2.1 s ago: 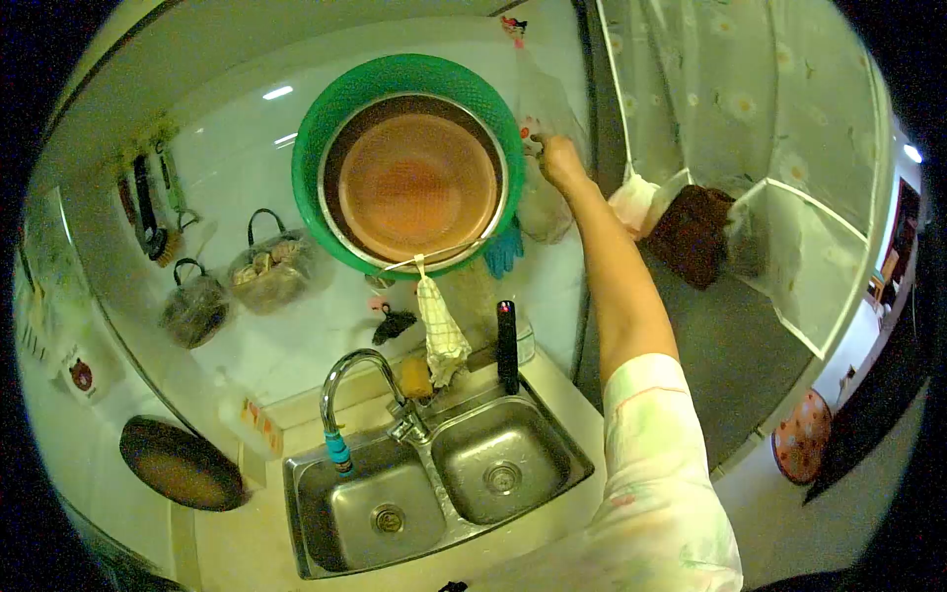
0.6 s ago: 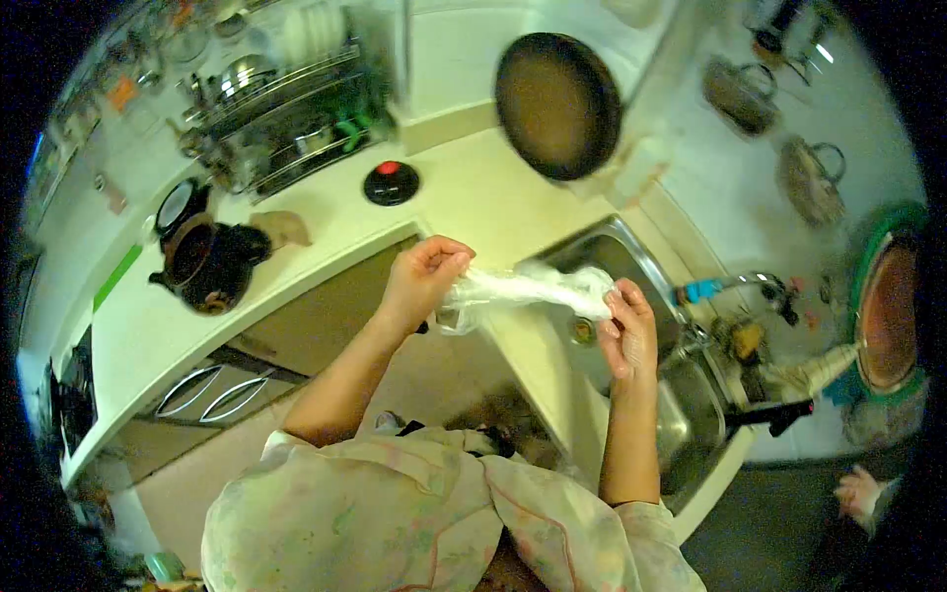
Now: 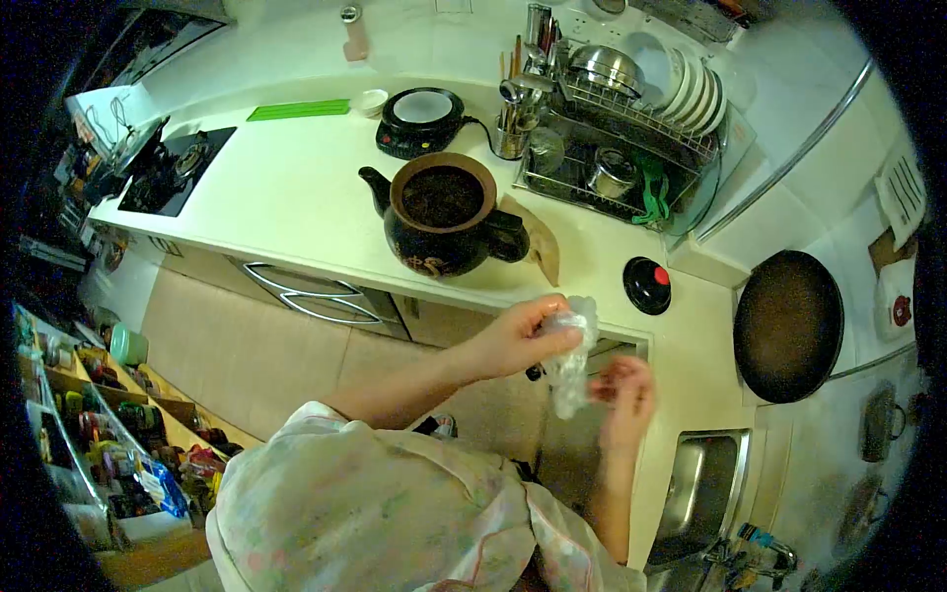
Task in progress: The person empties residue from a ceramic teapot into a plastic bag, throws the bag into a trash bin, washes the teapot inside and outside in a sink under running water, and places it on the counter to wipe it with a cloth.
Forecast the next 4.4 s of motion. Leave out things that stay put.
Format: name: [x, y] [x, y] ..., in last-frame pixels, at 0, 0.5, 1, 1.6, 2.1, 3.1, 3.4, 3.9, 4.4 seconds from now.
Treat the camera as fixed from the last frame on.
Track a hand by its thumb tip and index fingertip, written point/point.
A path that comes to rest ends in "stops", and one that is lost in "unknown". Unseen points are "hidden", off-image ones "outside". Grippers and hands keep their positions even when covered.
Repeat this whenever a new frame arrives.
clear plastic bag: [571, 352] [543, 316] [575, 339] [585, 323] [534, 360] [403, 253] [371, 81] [415, 159] [428, 217]
left hand: [573, 341]/[572, 334] [512, 281]/[515, 291] [575, 299]/[579, 299] [486, 263]/[489, 273] [469, 294]/[464, 280] [295, 201]/[314, 203] [262, 78]/[292, 87] [344, 160]/[363, 168] [357, 243]/[362, 231]
right hand: [629, 368]/[622, 358] [612, 332]/[604, 332] [612, 361]/[627, 333] [693, 403]/[699, 386] [618, 420]/[614, 406] [533, 327]/[532, 304] [496, 128]/[498, 108] [511, 191]/[507, 182] [505, 272]/[490, 253]

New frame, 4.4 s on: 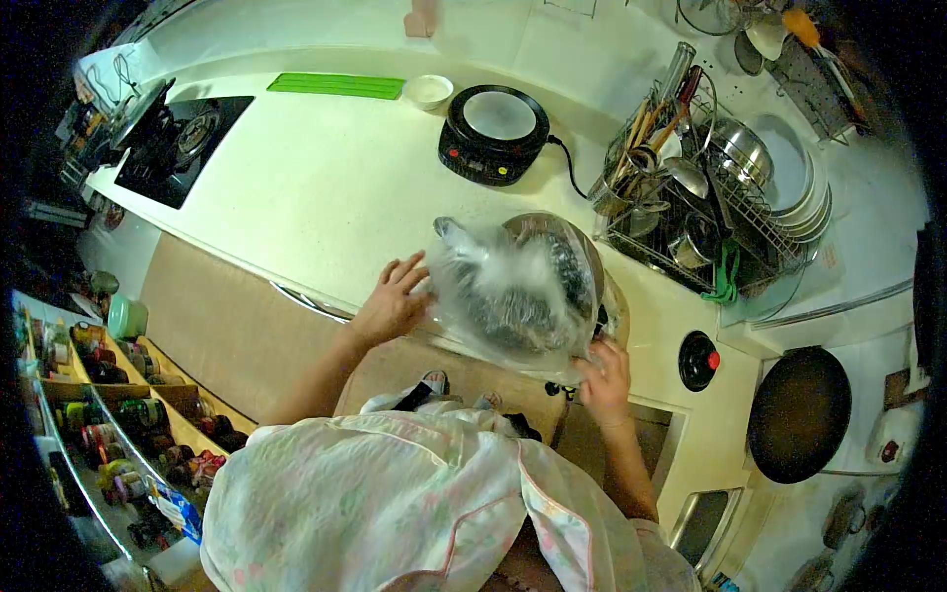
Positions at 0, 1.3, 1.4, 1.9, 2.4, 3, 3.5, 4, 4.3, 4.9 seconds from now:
clear plastic bag: [515, 293] [527, 285] [526, 282] [526, 275] [621, 376] [734, 530] [727, 540] [729, 555] [722, 563] [723, 564]
black ceramic teapot with gold lettering: [525, 289] [525, 289] [520, 286] [519, 286] [603, 391] [719, 533] [712, 541] [711, 552] stops
left hand: [419, 304]/[428, 291] [431, 253]/[431, 215] [449, 261]/[448, 228] [450, 240]/[455, 234] [547, 304]/[547, 297] [766, 486]/[759, 469] [754, 533]/[742, 521] [738, 549]/[728, 542] [749, 537]/[734, 531] [746, 537]/[736, 527]
right hand: [592, 373]/[583, 355] [605, 350]/[632, 325] [598, 341]/[623, 315] [594, 327]/[608, 314] [665, 457]/[680, 451] [693, 575]/[692, 567] [672, 570]/[670, 558] [675, 567]/[684, 565] [689, 579]/[688, 570] [699, 580]/[696, 574]

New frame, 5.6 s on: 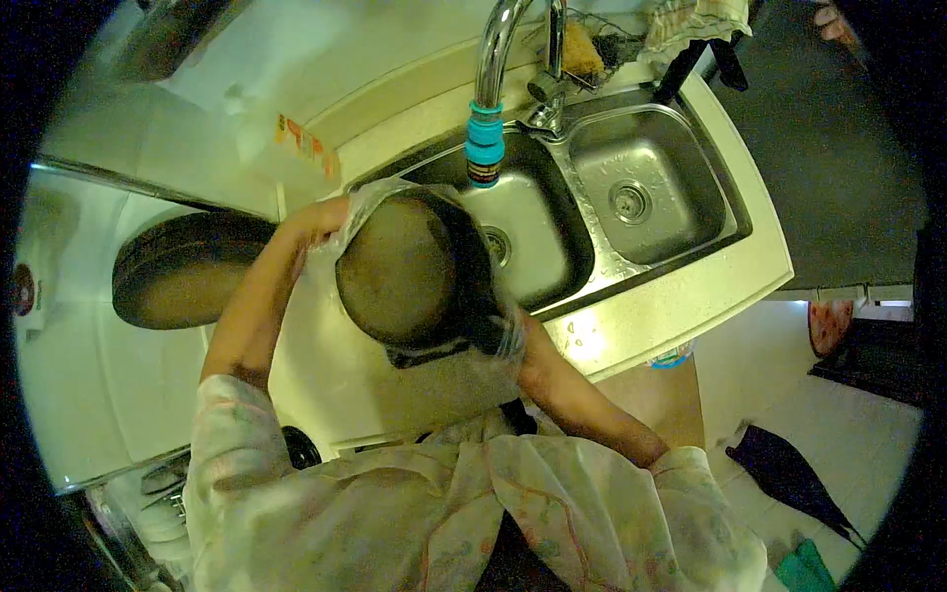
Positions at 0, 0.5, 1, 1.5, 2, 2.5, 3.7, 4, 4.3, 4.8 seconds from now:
clear plastic bag: [377, 195] [381, 187] [385, 232] [365, 250] [353, 253] [331, 255] [434, 339] [441, 340] [444, 324] [468, 312]
black ceramic teapot with gold lettering: [414, 272] [413, 270] [410, 309] [383, 331] [391, 335] [384, 332] [366, 350] [369, 350] [375, 354] [394, 331]
left hand: [367, 212]/[368, 225] [373, 189]/[362, 203] [357, 250]/[370, 243] [329, 264]/[339, 254] [290, 274]/[301, 256] [289, 261]/[280, 261] [398, 431]/[415, 430] [422, 422]/[439, 409] [456, 418]/[452, 399] [471, 413]/[458, 401]
right hand: [474, 361]/[476, 306] [454, 365]/[448, 327] [478, 366]/[472, 336] [439, 406]/[435, 372] [455, 412]/[456, 367] [452, 405]/[451, 368] [449, 416]/[438, 398] [452, 422]/[438, 405] [463, 429]/[447, 415] [476, 379]/[466, 382]

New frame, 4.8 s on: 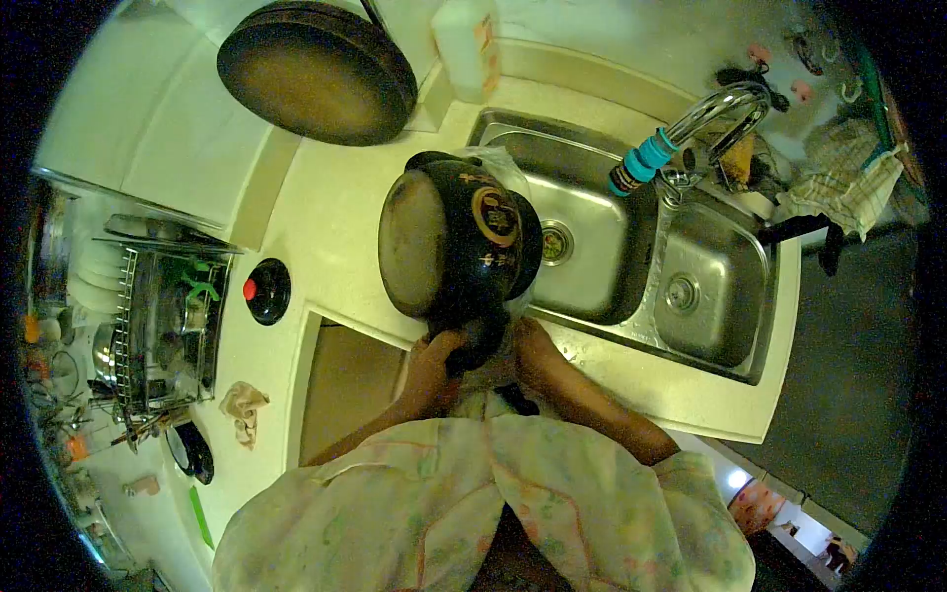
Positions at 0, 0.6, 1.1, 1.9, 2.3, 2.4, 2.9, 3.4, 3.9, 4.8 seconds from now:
clear plastic bag: [527, 274] [536, 267] [523, 266] [523, 240] [520, 244] [512, 233] [506, 247] [516, 232] [519, 222] [519, 222]
black ceramic teapot with gold lettering: [456, 244] [447, 242] [409, 246] [412, 245] [398, 240] [395, 236] [400, 246] [385, 236] [398, 236] [393, 237]
left hand: [467, 356]/[463, 339] [454, 363]/[455, 342] [405, 342]/[407, 335] [393, 341]/[399, 336] [379, 339]/[391, 308] [372, 337]/[385, 304] [372, 343]/[384, 323] [368, 331]/[380, 304] [379, 335]/[393, 304] [375, 330]/[386, 314]
right hand: [492, 332]/[479, 329] [554, 309]/[539, 306] [582, 304]/[580, 302] [591, 190]/[593, 188] [575, 211]/[573, 193] [548, 206]/[545, 188] [482, 177]/[475, 163] [519, 320]/[521, 314] [531, 276]/[510, 259] unknown

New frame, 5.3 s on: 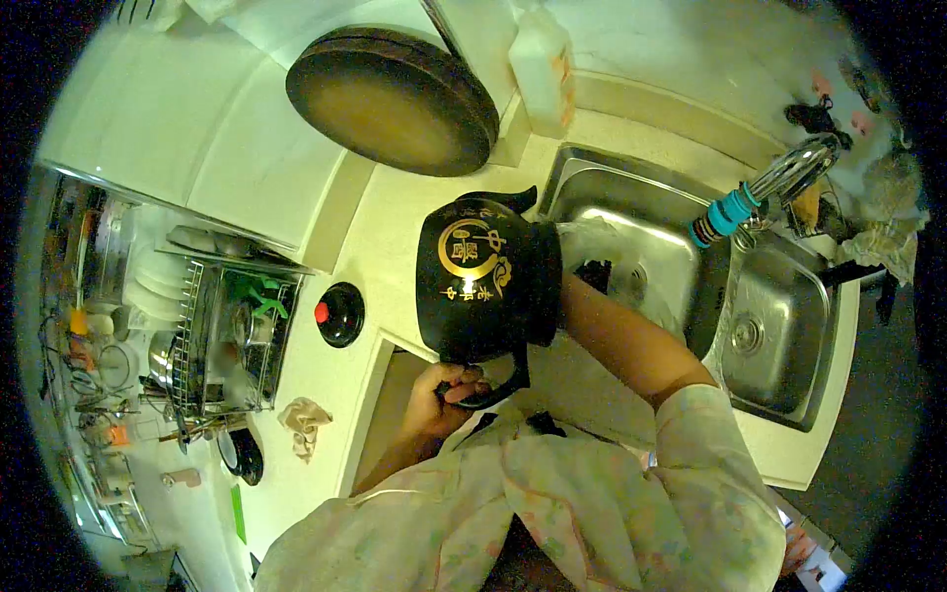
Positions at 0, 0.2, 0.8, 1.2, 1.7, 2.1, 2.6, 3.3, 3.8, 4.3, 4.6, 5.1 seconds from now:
clear plastic bag: [599, 266] [599, 266] [599, 266] [599, 266] [599, 266] [599, 266] [599, 266] [599, 266] [599, 266] [592, 301] [587, 298] [598, 299]
black ceramic teapot with gold lettering: [485, 278] [490, 279] [472, 277] [476, 276] [485, 273] [477, 273] [476, 274] [482, 271] [481, 275] [448, 274] [439, 275] [431, 278]
left hand: [454, 369]/[459, 370] [457, 368]/[461, 372] [439, 360]/[446, 354] [446, 365]/[451, 366] [448, 367]/[454, 368] [444, 362]/[446, 355] [443, 360]/[446, 356] [441, 356]/[440, 355] [440, 361]/[449, 342] [407, 355]/[421, 333] [400, 352]/[418, 330] [387, 351]/[416, 331]

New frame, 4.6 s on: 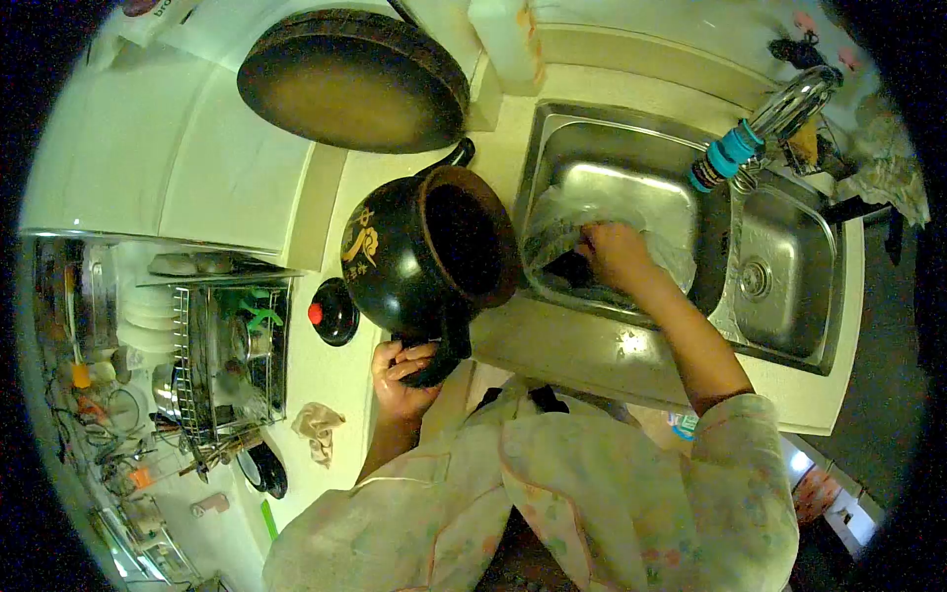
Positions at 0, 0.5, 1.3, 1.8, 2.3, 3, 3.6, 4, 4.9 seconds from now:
clear plastic bag: [589, 259] [602, 260] [602, 260] [602, 260] [602, 260] [602, 260] [604, 258] [619, 243] [761, 269]
black ceramic teapot with gold lettering: [426, 256] [419, 261] [386, 255] [374, 246] [385, 244] stops
left hand: [399, 344]/[414, 317] [385, 345]/[412, 319] [372, 323]/[383, 315] [361, 313]/[376, 302] [348, 294]/[371, 298] [466, 280]/[463, 240] [556, 221]/[566, 207] [591, 246]/[594, 226] [724, 185]/[765, 178]
right hand: [586, 244]/[590, 240] [471, 230]/[472, 210] [426, 222]/[437, 206] [402, 221]/[411, 210] [452, 212]/[470, 206] [664, 246]/[685, 231] [638, 217]/[639, 224] [643, 224]/[641, 232] [645, 255]/[681, 224]

